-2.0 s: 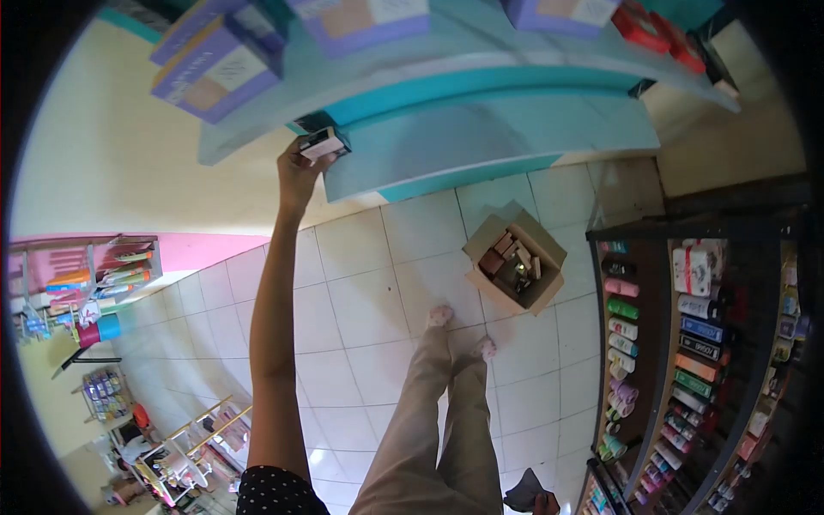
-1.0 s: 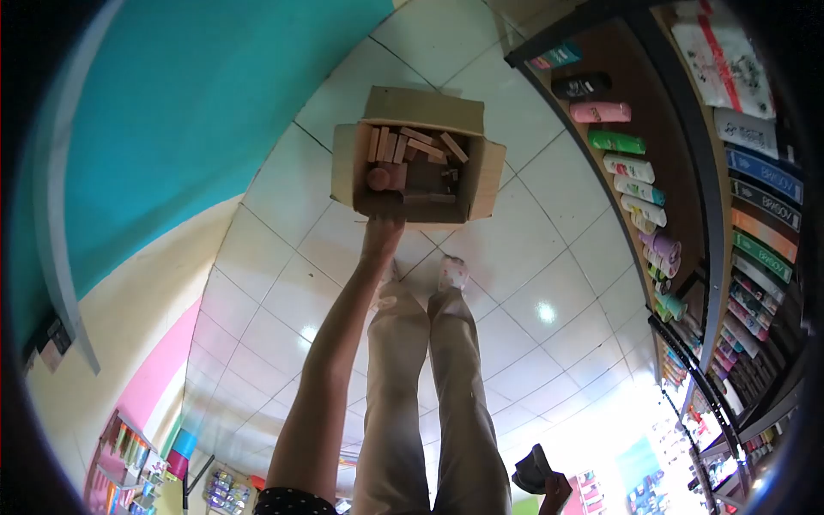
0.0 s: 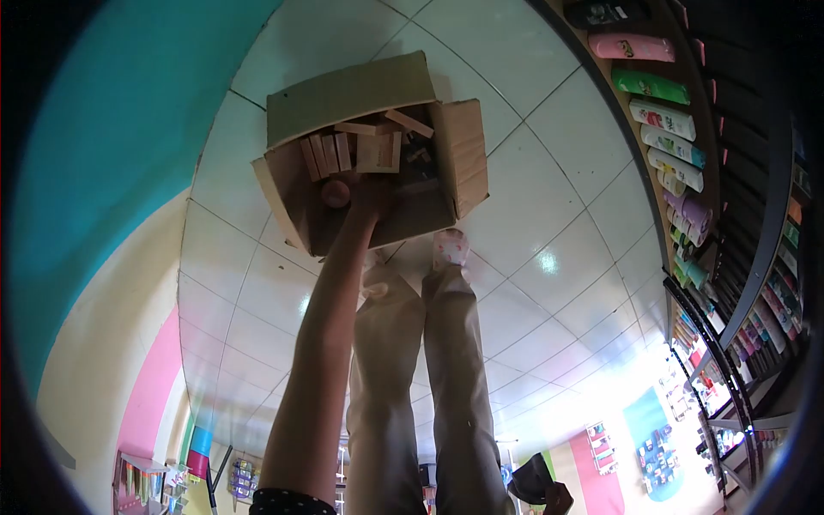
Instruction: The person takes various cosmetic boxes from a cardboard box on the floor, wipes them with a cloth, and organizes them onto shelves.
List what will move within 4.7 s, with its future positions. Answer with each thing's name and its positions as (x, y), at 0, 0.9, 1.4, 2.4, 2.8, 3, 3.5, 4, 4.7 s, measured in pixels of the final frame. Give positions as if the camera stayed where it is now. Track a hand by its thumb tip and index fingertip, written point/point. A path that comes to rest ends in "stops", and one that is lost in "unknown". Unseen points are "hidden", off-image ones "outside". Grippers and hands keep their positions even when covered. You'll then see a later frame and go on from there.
grey wiping cloth: (530, 480) outside outside hidden hidden hidden hidden hidden hidden
left hand: (398, 192)/(385, 183) outside unknown
right hand: (552, 487)/(546, 486) outside unknown

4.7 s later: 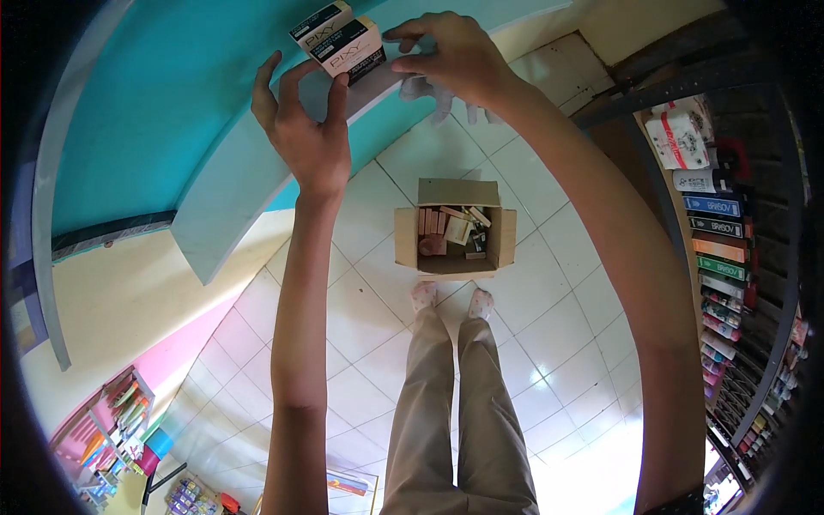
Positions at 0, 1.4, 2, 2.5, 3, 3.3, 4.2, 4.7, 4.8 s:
grey wiping cloth: (438, 98) (569, 277) (544, 315) (534, 330) (516, 357) outside hidden hidden outside
flat cream face powder box: hidden (468, 225) (452, 231) (454, 233) (445, 294) hidden hidden outside outside
flat cream face powder box: hidden hidden hidden hidden (508, 293) (575, 491) hidden hidden hidden
left hand: (344, 78)/(322, 63) (342, 169)/(277, 155) (452, 237)/(448, 243) (456, 239)/(450, 236) (447, 318)/(451, 308) (524, 514)/(539, 477) unknown
right hand: (396, 68)/(391, 40) (570, 261)/(571, 246) (523, 305)/(523, 297) (467, 221)/(470, 218) (527, 318)/(529, 312) (569, 513)/outside unknown

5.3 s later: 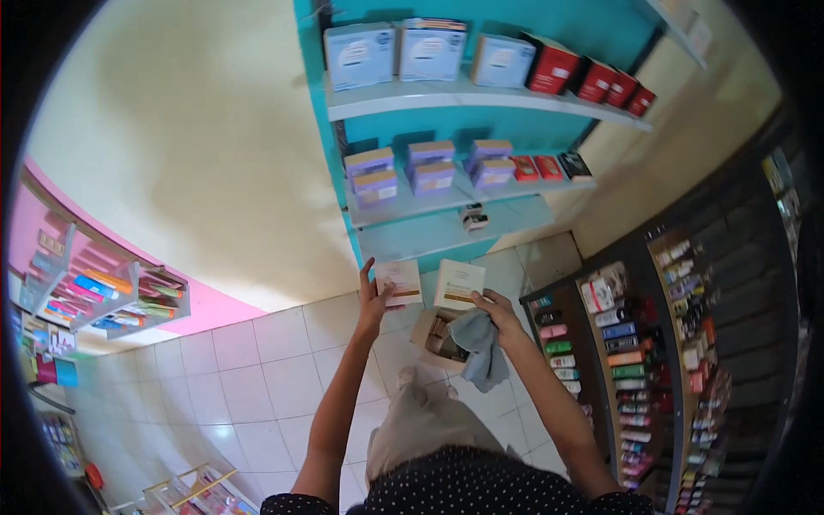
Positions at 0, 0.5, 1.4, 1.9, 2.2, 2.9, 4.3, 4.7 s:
grey wiping cloth: (480, 346) (433, 262) (471, 318) (491, 471) (473, 493) (520, 353) (497, 392) (503, 414)
flat cream face powder box: (398, 282) (389, 247) (387, 243) (387, 243) (387, 243) (387, 243) (387, 243) hidden
flat cream face powder box: (460, 285) (422, 242) (417, 233) stops
flat cream face powder box: hidden hidden hidden hidden hidden (503, 358) (377, 244) (385, 238)
left hand: (394, 283)/(374, 260) (381, 245)/(366, 234) (415, 290)/(399, 271) (462, 336)/(454, 335) (445, 333)/(445, 335) (497, 359)/(488, 347) (366, 236)/(360, 235) (436, 302)/(431, 283)
right hand: (474, 291)/(470, 292) (426, 235)/(435, 235) (461, 314)/(471, 303) (499, 461)/(500, 462) (482, 488)/(484, 488) (520, 376)/(522, 358) (513, 399)/(506, 380) (517, 421)/(512, 412)

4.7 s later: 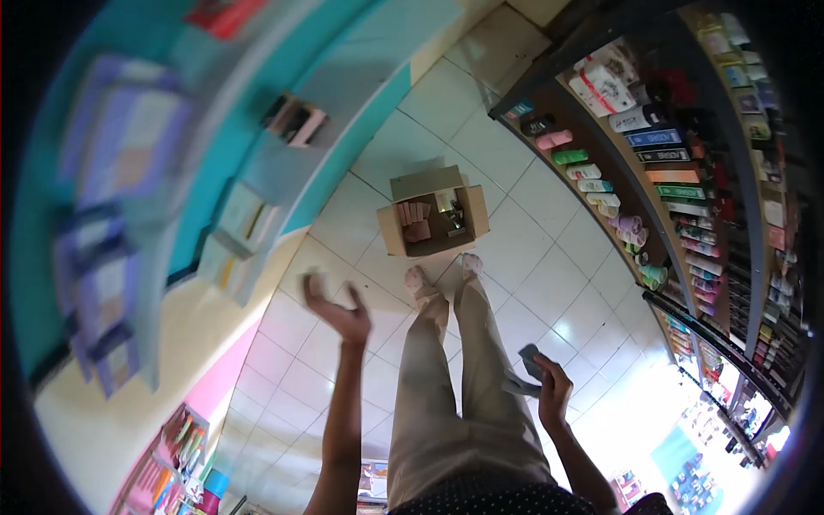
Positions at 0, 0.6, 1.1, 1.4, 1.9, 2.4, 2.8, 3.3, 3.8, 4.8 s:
grey wiping cloth: (528, 370) (543, 361) (537, 362) (536, 361) (533, 358) (456, 270) (363, 297) (298, 241) (453, 287) (535, 345)
flat cream face powder box: hidden hidden hidden hidden (447, 212) (432, 254) (310, 270) (235, 221) (242, 221) (242, 221)
left hand: (346, 284)/(315, 275) (449, 211)/(441, 193) (441, 208)/(444, 193) (440, 213)/(438, 196) (452, 226)/(432, 204) (444, 269)/(407, 249) (325, 277)/(303, 269) (270, 305)/(241, 299) (368, 275)/(345, 262) (423, 212)/(407, 221)
right hand: (549, 373)/(539, 362) (558, 357)/(553, 360) (550, 359)/(546, 360) (549, 358)/(545, 360) (550, 354)/(550, 351) (458, 256)/(446, 248) (340, 288)/(332, 260) (250, 216)/(246, 194) (436, 269)/(437, 255) (537, 328)/(537, 322)

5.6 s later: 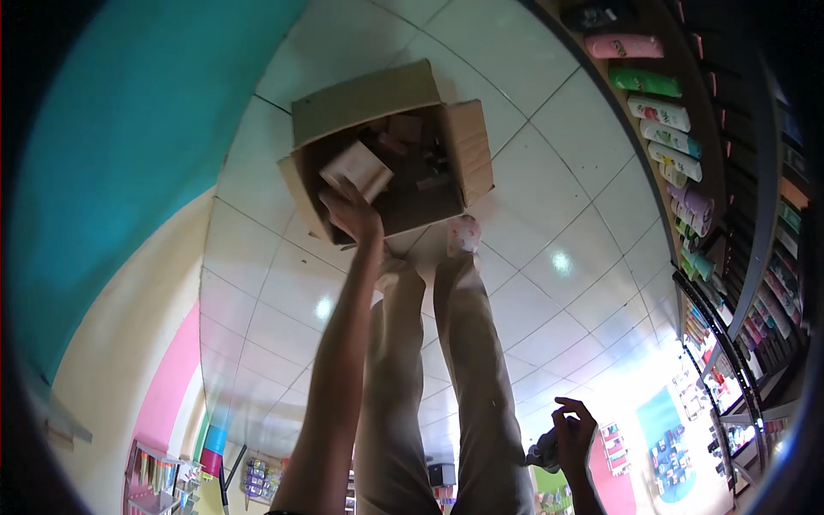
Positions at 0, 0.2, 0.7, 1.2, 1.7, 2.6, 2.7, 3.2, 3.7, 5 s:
grey wiping cloth: (546, 451) (529, 497) hidden hidden hidden hidden hidden outside (544, 514) (555, 507)
flat cream face powder box: (357, 173) (431, 311) hidden hidden hidden (52, 386) (52, 405) hidden hidden hidden
left hand: (344, 178)/(336, 187) (382, 333)/(390, 307) unknown
right hand: (556, 416)/(558, 403) (534, 464)/(555, 425) unknown

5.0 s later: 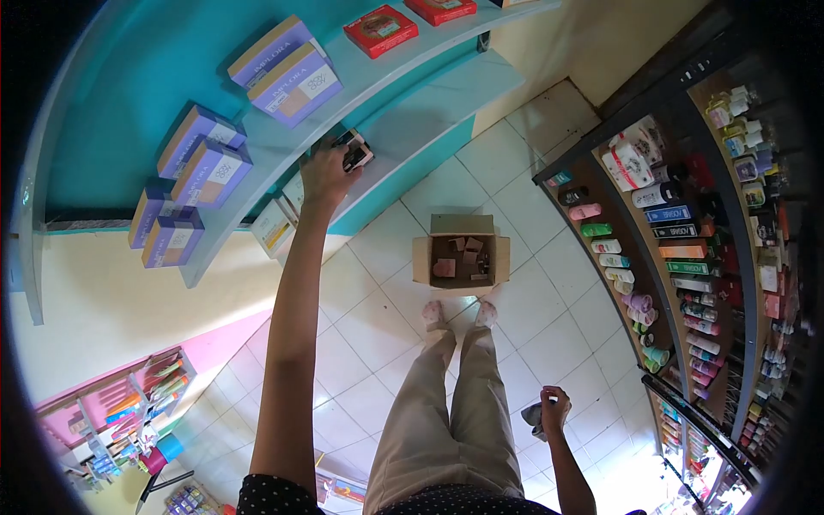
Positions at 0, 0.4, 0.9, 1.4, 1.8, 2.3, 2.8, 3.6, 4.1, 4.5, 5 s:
grey wiping cloth: (534, 418) (534, 419) (534, 419) (533, 418) (533, 419) (526, 457) (543, 445) (603, 389) (606, 460) (598, 419) (545, 416)
round pink jar: hidden hidden hidden hidden hidden hidden (436, 266) (559, 374) (589, 463) (585, 405) (553, 398)
left hand: (359, 172)/(348, 155) (361, 166)/(350, 152) (361, 165)/(350, 149) (362, 164)/(350, 140) (363, 190)/(307, 170) (444, 296)/(444, 274) (443, 265)/(443, 260) (575, 392)/(564, 350) (612, 469)/(620, 430) (587, 416)/(585, 388) (482, 305)/(479, 283)

